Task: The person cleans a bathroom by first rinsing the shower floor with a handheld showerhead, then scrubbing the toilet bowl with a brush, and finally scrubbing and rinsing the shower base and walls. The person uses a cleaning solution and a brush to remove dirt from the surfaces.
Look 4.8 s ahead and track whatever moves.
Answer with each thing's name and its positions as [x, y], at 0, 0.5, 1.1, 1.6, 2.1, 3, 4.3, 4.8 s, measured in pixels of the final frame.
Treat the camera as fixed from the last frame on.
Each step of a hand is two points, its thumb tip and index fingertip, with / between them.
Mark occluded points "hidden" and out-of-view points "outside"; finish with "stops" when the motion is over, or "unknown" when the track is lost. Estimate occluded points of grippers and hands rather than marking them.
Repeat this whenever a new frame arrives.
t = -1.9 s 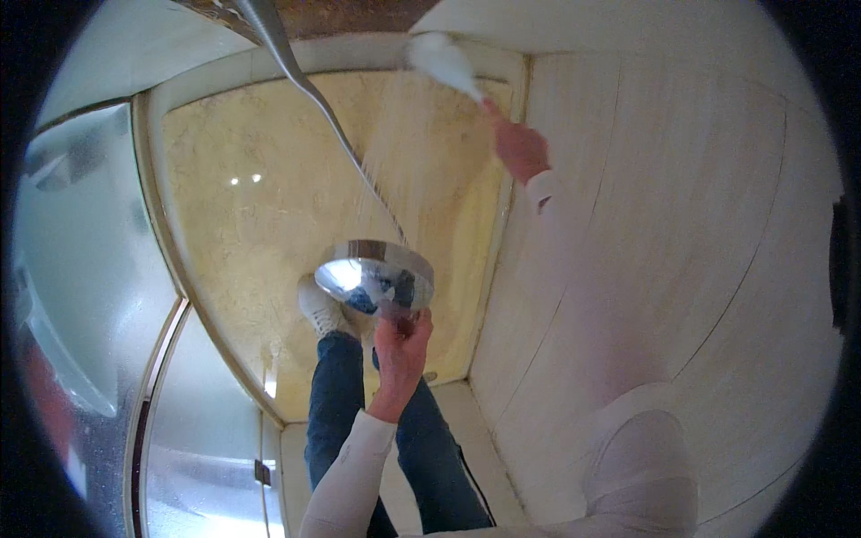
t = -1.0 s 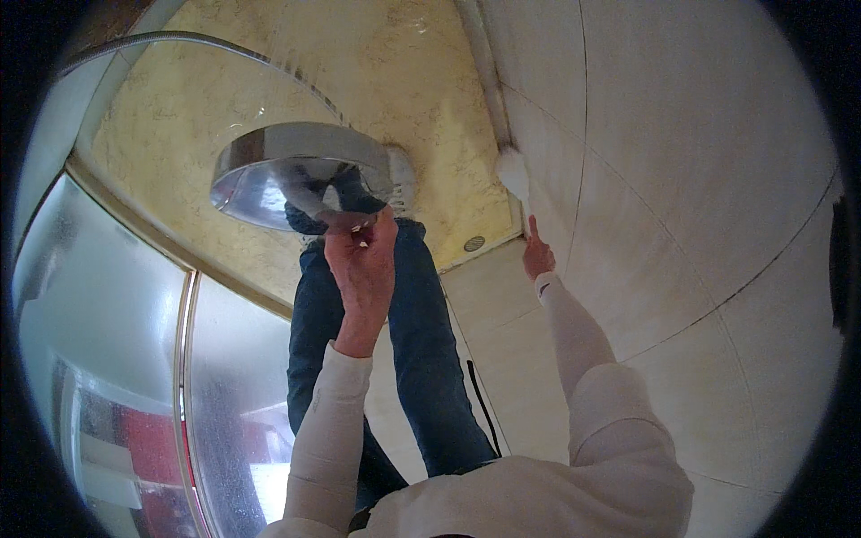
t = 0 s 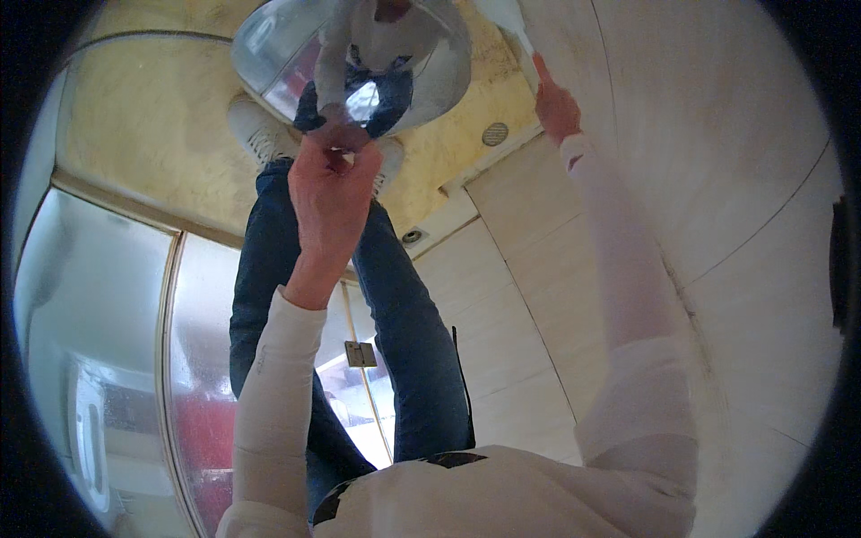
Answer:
chrome handheld showerhead: [351, 65] [336, 124] [364, 163] [372, 154] [244, 114] [254, 116] [323, 162] [399, 153]
white long-handled scrub brush: [507, 16] [546, 139] [555, 135] [495, 178] hidden [555, 107] [545, 136] [470, 196]
left hand: [368, 148]/[356, 136] [366, 177]/[360, 164] [373, 183]/[375, 176] [372, 178]/[369, 163] [318, 136]/[317, 146] [344, 145]/[340, 156] [368, 196]/[363, 185] [381, 184]/[368, 187]
right hand: [539, 88]/[539, 54] [536, 189]/[549, 167] [530, 199]/[550, 182] [483, 241]/[501, 221] outside [568, 167]/[573, 147] [526, 188]/[536, 178] [465, 257]/[470, 246]

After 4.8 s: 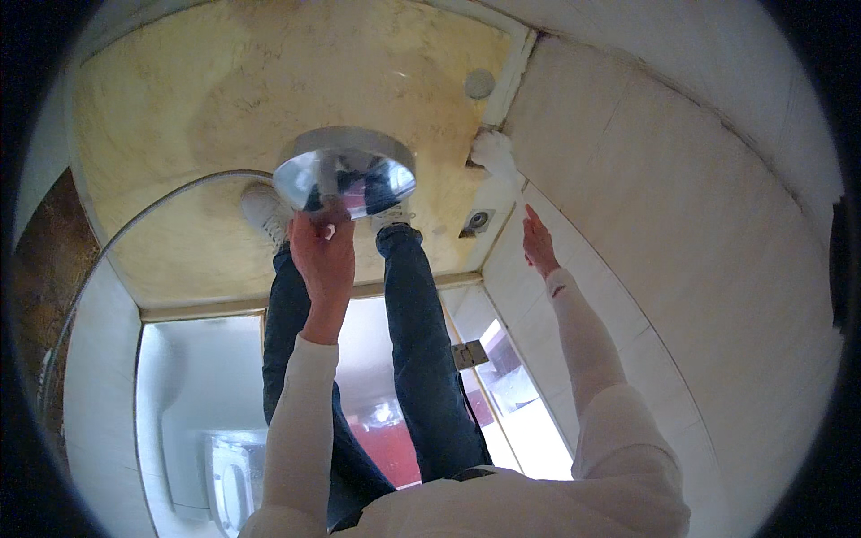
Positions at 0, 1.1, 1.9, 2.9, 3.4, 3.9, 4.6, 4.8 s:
chrome handheld showerhead: [344, 174] [413, 213] [435, 226] [433, 237] [436, 235] [440, 235] [434, 241] [430, 242]
white long-handled scrub brush: [498, 159] [484, 177] [477, 250] [487, 229] [486, 228] [508, 231] [474, 231] [481, 220]
left hand: [344, 207]/[337, 215] [385, 228]/[376, 213] [394, 230]/[401, 216] [395, 237]/[406, 222] [402, 238]/[407, 225] [407, 238]/[410, 227] [397, 242]/[411, 224] [392, 243]/[405, 224]
right hand: [524, 221]/[526, 207] [482, 245]/[487, 226] [443, 288]/[447, 283] [479, 265]/[480, 260] [482, 273]/[487, 262] [507, 267]/[507, 261] [463, 260]/[456, 261] [463, 247]/[462, 243]

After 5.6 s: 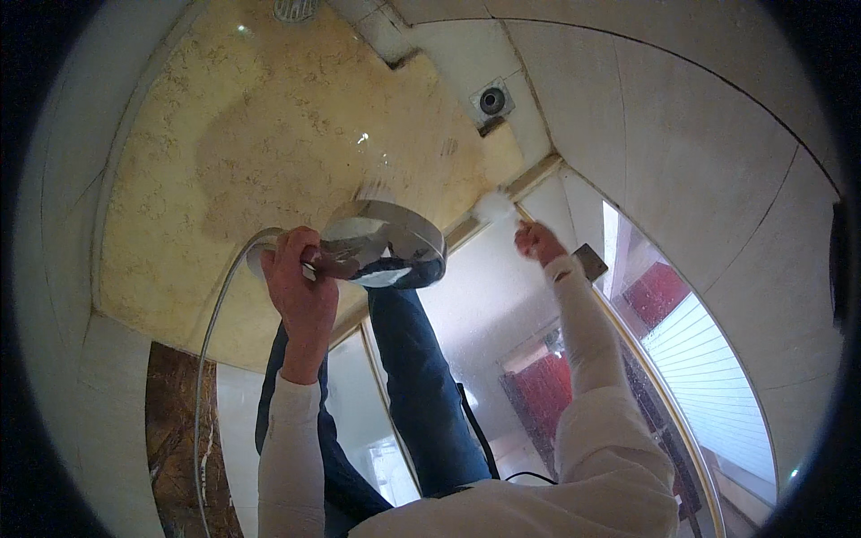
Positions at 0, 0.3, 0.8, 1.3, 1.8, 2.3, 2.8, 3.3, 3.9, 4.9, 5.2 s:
chrome handheld showerhead: [383, 245] [386, 243] [388, 240] [390, 229] [383, 210] [373, 185] [349, 161] [369, 158] [495, 238] [475, 235] [459, 237]
white long-handled scrub brush: [496, 210] [543, 139] [508, 63] [477, 92] [435, 74] [442, 104] [400, 103] [424, 70] [565, 185] [633, 199] [587, 174]
left hand: [323, 265]/[318, 249] [323, 266]/[318, 250] [319, 263]/[315, 247] [324, 259]/[313, 229] [328, 253]/[320, 236] [338, 235]/[320, 227] [330, 233]/[319, 219] [334, 228]/[322, 210] [398, 234]/[408, 215] [375, 234]/[388, 213] [353, 250]/[365, 227]
right hand: [521, 223]/[524, 227] [553, 162]/[559, 168] [518, 109]/[520, 94] [498, 210]/[504, 185] [450, 192]/[442, 174] [450, 193]/[436, 219] [422, 215]/[426, 209] [435, 175]/[444, 176] [579, 260]/[582, 238] [661, 245]/[656, 232] [587, 229]/[587, 219]

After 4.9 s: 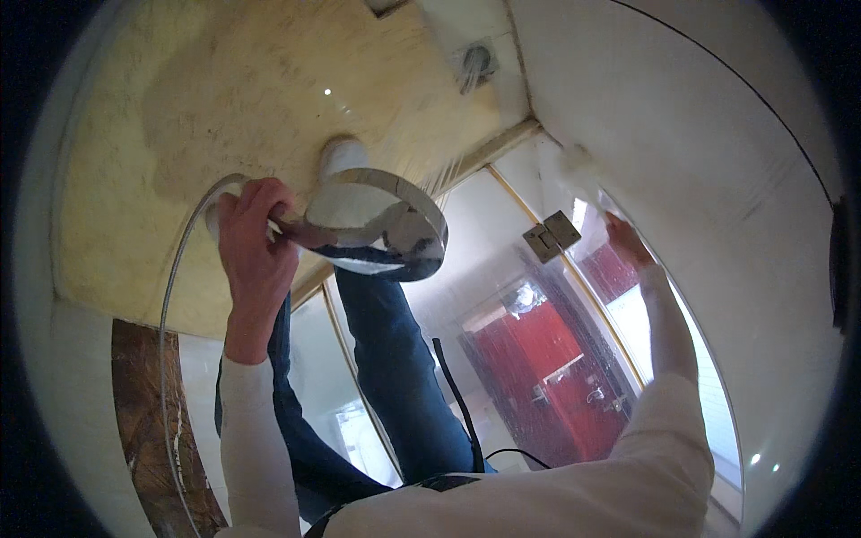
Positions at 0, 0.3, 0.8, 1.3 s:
chrome handheld showerhead: [377, 225] [360, 226] [437, 299] [567, 516]
white long-handled scrub brush: [583, 176] [538, 144] [541, 168] [557, 44]
left hand: [278, 226]/[285, 208] [260, 242]/[265, 223] [298, 289]/[305, 274] [352, 525]/outside
right hand: [609, 226]/[605, 213] [533, 200]/[534, 189] [533, 231]/[527, 243] [590, 212]/[564, 209]

